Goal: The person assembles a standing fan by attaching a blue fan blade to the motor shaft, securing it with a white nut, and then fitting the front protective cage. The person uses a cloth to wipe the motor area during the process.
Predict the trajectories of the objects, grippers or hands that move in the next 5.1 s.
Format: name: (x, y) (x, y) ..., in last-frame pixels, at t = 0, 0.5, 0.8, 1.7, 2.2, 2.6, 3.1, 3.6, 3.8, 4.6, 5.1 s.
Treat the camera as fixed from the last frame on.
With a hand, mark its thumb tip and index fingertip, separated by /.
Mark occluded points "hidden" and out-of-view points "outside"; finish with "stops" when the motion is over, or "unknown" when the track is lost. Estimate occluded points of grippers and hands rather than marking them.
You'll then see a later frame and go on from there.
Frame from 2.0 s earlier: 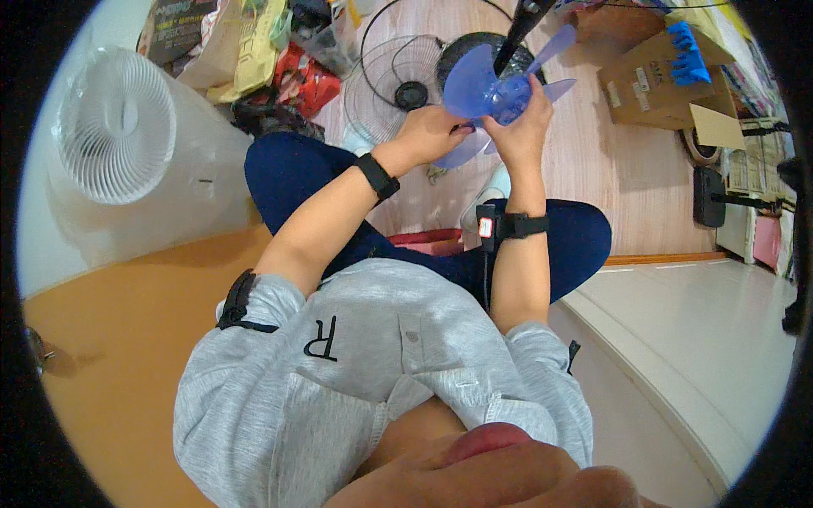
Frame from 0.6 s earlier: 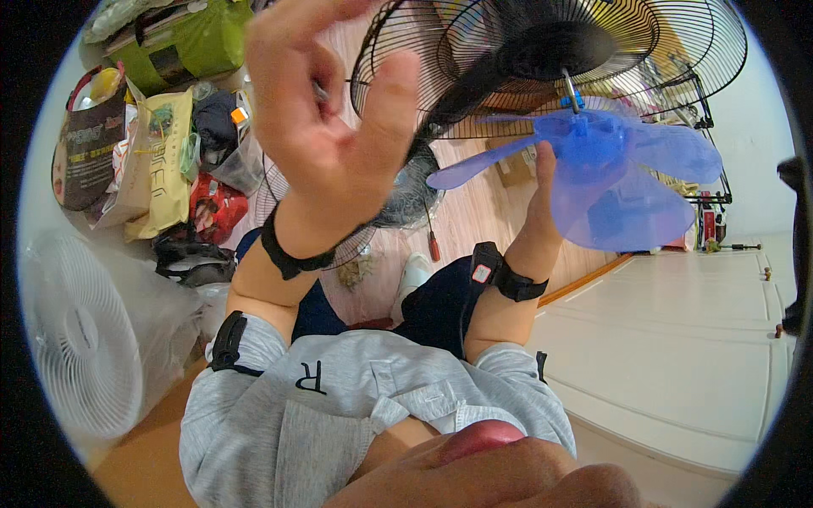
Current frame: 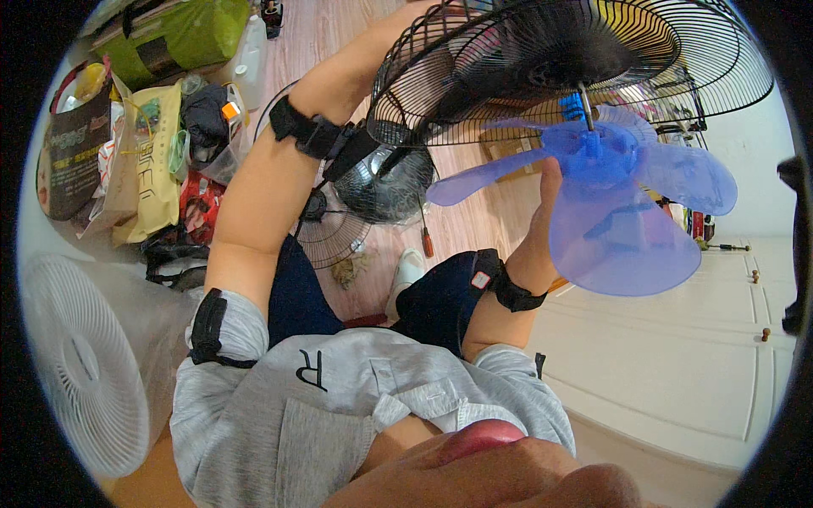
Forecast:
blue fan blade: (600, 157) (602, 148) (604, 146) (615, 142) (610, 126) (605, 123) (596, 118) (612, 129) (606, 136) (589, 114) (509, 124)
black standing fan with rear cage: (559, 57) (569, 56) (576, 58) (576, 71) (576, 75) (572, 70) (558, 67) (579, 81) (585, 86) (559, 61) (447, 247)
left hand: outside/(431, 4) (498, 7)/outside outside outside outside outside outside outside outside outside (573, 348)/(592, 271)
right hand: (542, 155)/(629, 163) (560, 133)/(620, 140) (548, 137)/(634, 142) (559, 145)/(634, 137) (557, 122)/(622, 111) (566, 134)/(637, 118) (597, 119)/(599, 102) (561, 141)/(622, 127) (581, 132)/(608, 120) (565, 134)/(605, 126) (588, 163)/(606, 150)

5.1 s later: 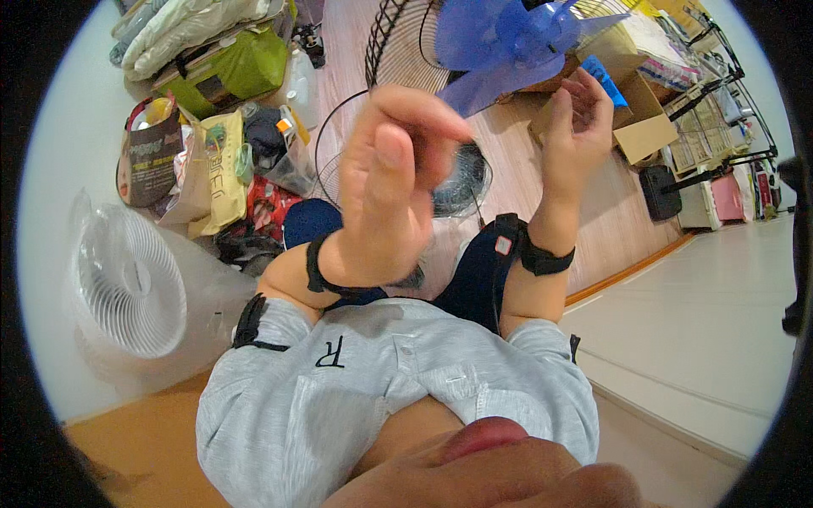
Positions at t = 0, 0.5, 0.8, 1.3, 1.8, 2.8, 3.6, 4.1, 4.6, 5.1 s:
blue fan blade: (533, 38) (533, 38) (533, 38) (533, 38) (533, 38) (533, 38) (534, 32) (523, 19) (531, 21) (534, 23)
white plastic nut: hidden hidden hidden hidden (415, 242) (483, 154) (552, 62) (538, 44) (544, 47) (547, 51)
left hand: (343, 138)/(461, 122) (462, 105)/(508, 121) (433, 128)/(463, 136) (414, 208)/(425, 206) (415, 251)/(410, 243) (464, 158)/(476, 157) (488, 107)/(491, 67) (483, 88)/(489, 42) stops
right hand: (560, 87)/(579, 72) (499, 169)/(506, 151) (453, 172)/(454, 163) (436, 203)/(434, 199) (425, 241)/(427, 232) (476, 163)/(492, 146) (536, 67)/(568, 50) (529, 50)/(562, 39) (523, 48)/(566, 44) (524, 50)/(559, 43)

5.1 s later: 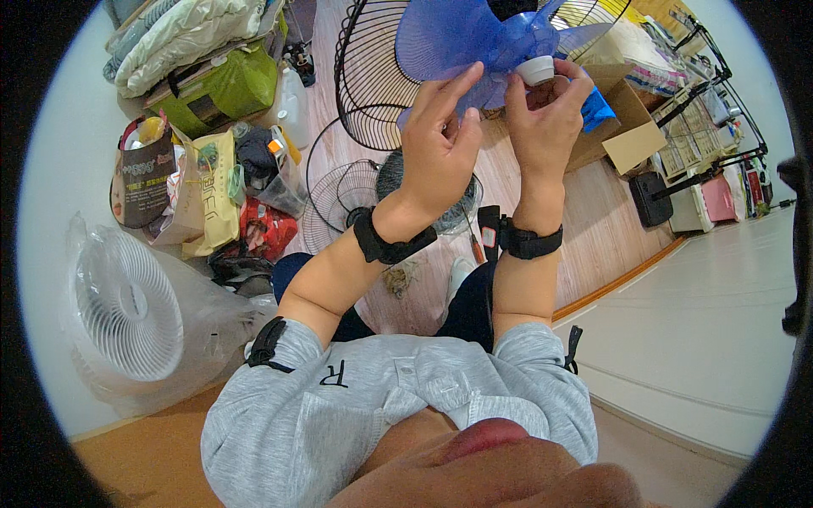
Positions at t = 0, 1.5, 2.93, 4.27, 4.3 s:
blue fan blade: (522, 42) (518, 43) (509, 31) (510, 36) (513, 38)
black standing fan with rear cage: (476, 36) (476, 36) (476, 36) (446, 33) (448, 33)
white plastic nut: (536, 71) (533, 66) (526, 55) (523, 59) (524, 62)
left hand: (470, 115)/(479, 69) (463, 116)/(470, 68) (469, 78)/(462, 44) (345, 69)/(361, 30) (345, 68)/(363, 28)
right hand: (513, 69)/(547, 60) (530, 65)/(559, 65) (515, 66)/(540, 48) (524, 44)/(552, 61) (524, 46)/(553, 61)

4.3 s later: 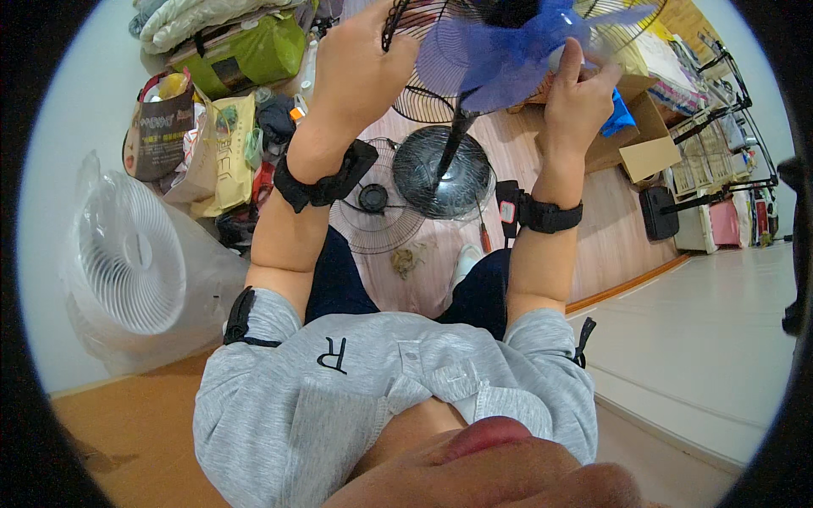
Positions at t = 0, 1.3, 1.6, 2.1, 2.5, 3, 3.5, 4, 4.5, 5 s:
black standing fan with rear cage: (498, 19) (519, 27) (517, 27) (497, 13) stops
white plastic nut: (560, 58) (575, 70) (574, 66) (568, 61) (557, 50) (559, 50) (560, 52) (564, 57) (564, 49) (571, 57)
left hand: (397, 36)/(417, 2) (410, 35)/(424, 8) (418, 37)/(427, 9) (508, 89)/(505, 39) (530, 50)/(509, 17) (526, 45)/(505, 18) (530, 49)/(510, 29) (537, 54)/(516, 26) (521, 37)/(507, 6) (539, 51)/(518, 26)
right hand: (563, 44)/(586, 62) (558, 66)/(586, 73) (572, 60)/(593, 69) (562, 55)/(580, 61) (543, 58)/(571, 57) (541, 54)/(573, 53) (539, 53)/(574, 53) (546, 56)/(580, 50) (564, 32)/(565, 54) (553, 53)/(563, 66)

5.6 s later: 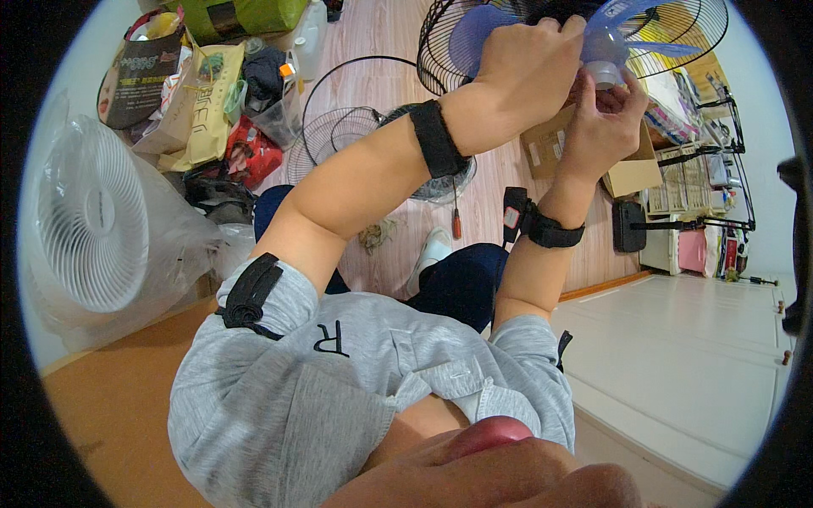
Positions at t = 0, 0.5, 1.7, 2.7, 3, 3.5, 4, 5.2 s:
blue fan blade: (602, 46) (600, 44) (601, 46) (600, 54) (598, 57) (603, 62) (611, 77) (600, 71)
black standing fan with rear cage: (559, 15) (559, 15) (559, 15) (559, 15) (559, 15) (563, 28) (565, 39) (544, 40)
white plastic nut: (602, 76) (600, 73) (604, 79) (600, 82) (605, 85) (612, 87) (622, 94) (621, 84)
left hand: (573, 65)/(568, 37) (575, 61)/(568, 28) (577, 69)/(565, 40) (525, 57)/(559, 9) outside (541, 9)/(544, 27) outside outside
right hand: (582, 69)/(616, 73) (587, 68)/(614, 79) (587, 80)/(613, 75) (581, 85)/(615, 78) (588, 86)/(622, 79) (598, 91)/(627, 79) (608, 101)/(633, 86) (618, 81)/(613, 79)

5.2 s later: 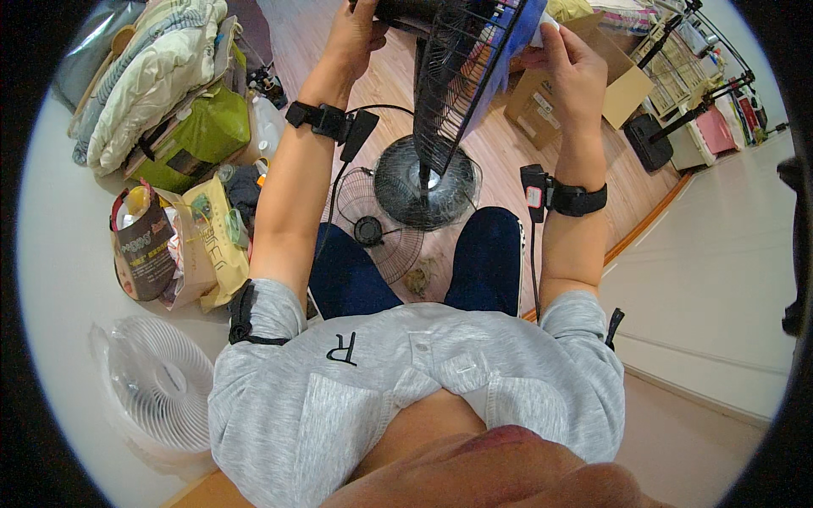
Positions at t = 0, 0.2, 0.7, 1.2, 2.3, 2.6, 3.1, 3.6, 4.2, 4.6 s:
blue fan blade: (514, 32) (515, 25) (538, 36) (527, 31) (490, 27) (483, 22) (481, 23) (493, 16) (495, 17) (488, 14)
black standing fan with rear cage: (451, 32) (444, 25) (473, 31) (462, 27) (411, 69) stops
white plastic nut: (542, 30) (541, 32) (561, 47) (553, 36) (521, 23) (515, 24) (516, 24) (525, 26) (528, 25) (523, 21)
left hand: outside/(375, 7) outside outside/(391, 13) outside (496, 101)/(494, 59) (488, 81)/(497, 50) (491, 80)/(498, 57) (504, 81)/(507, 56) (504, 81)/(503, 56) (505, 79)/(501, 53)
right hand: (536, 30)/(533, 28) (538, 28)/(545, 18) (546, 57)/(563, 27) (540, 49)/(556, 24) (510, 36)/(524, 10) (507, 38)/(518, 10) (509, 24)/(519, 29) (515, 32)/(530, 26) (527, 17)/(534, 15) (513, 38)/(523, 18)

